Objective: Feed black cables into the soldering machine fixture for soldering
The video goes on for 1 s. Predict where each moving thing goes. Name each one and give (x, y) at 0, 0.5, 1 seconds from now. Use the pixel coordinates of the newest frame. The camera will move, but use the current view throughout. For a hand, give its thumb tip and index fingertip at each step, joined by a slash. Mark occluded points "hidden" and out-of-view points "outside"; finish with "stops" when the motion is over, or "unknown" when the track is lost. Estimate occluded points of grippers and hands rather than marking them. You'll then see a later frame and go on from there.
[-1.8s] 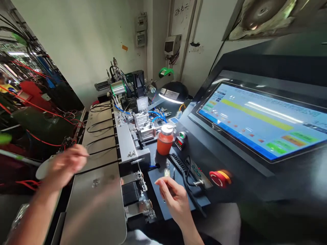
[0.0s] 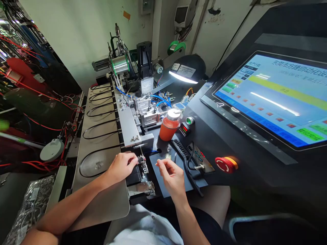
left hand: (136, 158)/(138, 165) (138, 158)/(139, 164) (138, 161)/(143, 159)
right hand: (158, 160)/(157, 169) (147, 154)/(149, 163) (146, 153)/(149, 163)

